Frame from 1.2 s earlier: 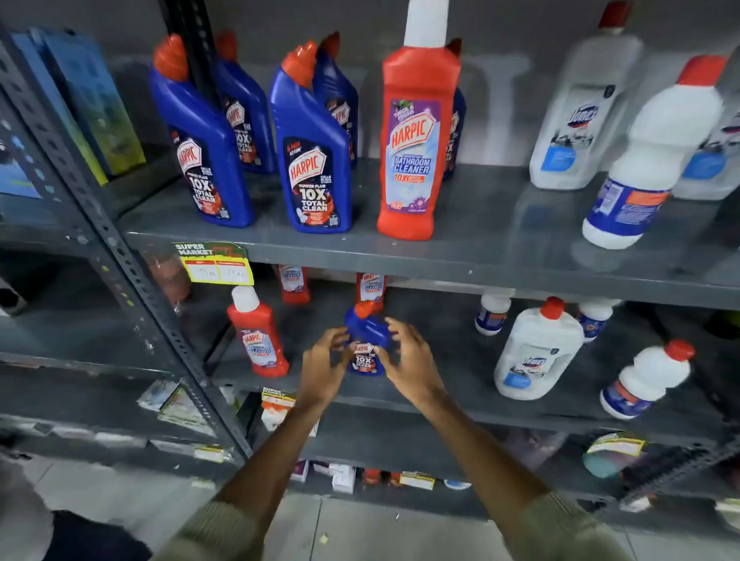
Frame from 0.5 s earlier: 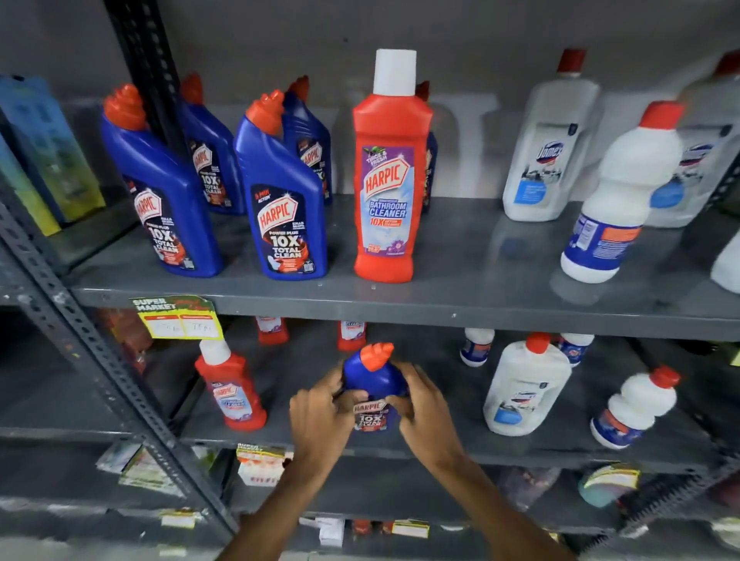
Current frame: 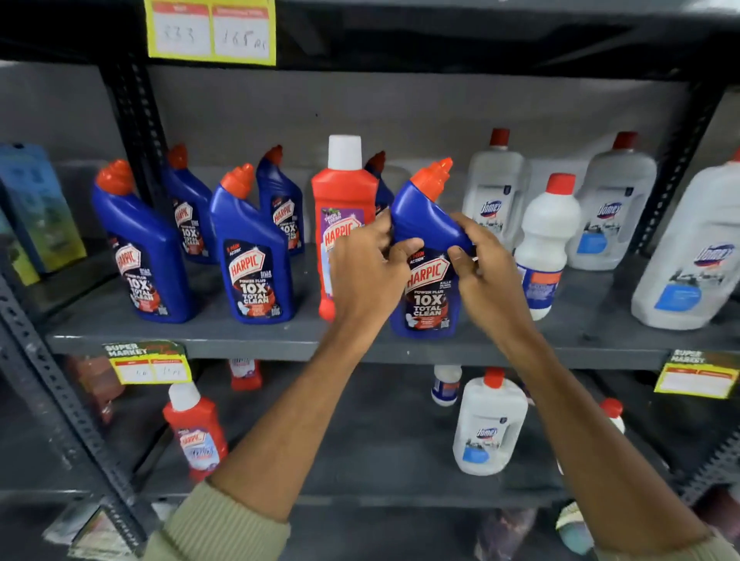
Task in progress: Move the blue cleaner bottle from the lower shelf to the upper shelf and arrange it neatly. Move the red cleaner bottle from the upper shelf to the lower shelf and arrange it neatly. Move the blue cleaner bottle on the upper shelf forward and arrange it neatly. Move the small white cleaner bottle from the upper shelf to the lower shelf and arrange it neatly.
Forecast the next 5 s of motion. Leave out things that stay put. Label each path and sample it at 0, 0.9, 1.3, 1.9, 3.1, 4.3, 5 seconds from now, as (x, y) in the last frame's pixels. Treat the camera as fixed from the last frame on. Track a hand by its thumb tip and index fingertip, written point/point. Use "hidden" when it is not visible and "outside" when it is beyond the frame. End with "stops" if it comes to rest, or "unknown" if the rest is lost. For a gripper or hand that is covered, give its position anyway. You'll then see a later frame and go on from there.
blue Harpic toilet cleaner bottle: (425, 259) (433, 259) (433, 259) (433, 259) (433, 259) (361, 253) (366, 257)
red Harpic bathroom cleaner bottle: (343, 229) (345, 241) (337, 269) (323, 420) (336, 426) stops
left hand: (415, 239)/(411, 223) (323, 237)/(319, 224) (309, 297)/(312, 267) (303, 431)/(312, 411) (400, 256)/(381, 228) (378, 268)/(344, 228) (541, 264)/(537, 251)
right hand: (453, 251)/(448, 218) (355, 260)/(378, 224) (347, 315)/(355, 301) (330, 441)/(334, 413) (485, 253)/(500, 236) (419, 272)/(441, 244) (553, 258)/(539, 247)

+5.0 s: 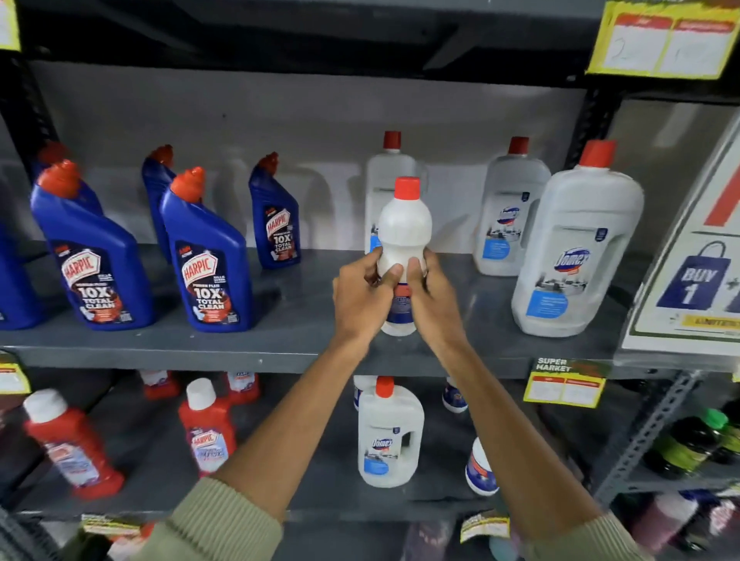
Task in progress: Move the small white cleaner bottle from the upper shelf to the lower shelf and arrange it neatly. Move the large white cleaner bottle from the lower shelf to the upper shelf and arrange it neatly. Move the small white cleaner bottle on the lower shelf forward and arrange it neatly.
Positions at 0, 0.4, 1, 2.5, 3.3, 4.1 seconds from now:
small white bottle with red cap: (404, 254) (341, 369) (326, 444) (338, 443) (338, 443) (325, 440)
large white Domex bottle: (388, 434) (388, 434) (388, 434) (426, 347) (413, 243) (423, 233)
left hand: (396, 266)/(398, 253) (326, 405)/(327, 372) (318, 466)/(326, 435) (407, 286)/(413, 243) (400, 173)/(404, 167) (318, 449)/(303, 423)
right hand: (412, 261)/(407, 249) (342, 396)/(346, 359) (325, 456)/(329, 440) (480, 327)/(472, 301) (451, 222)/(450, 207) (324, 449)/(347, 405)

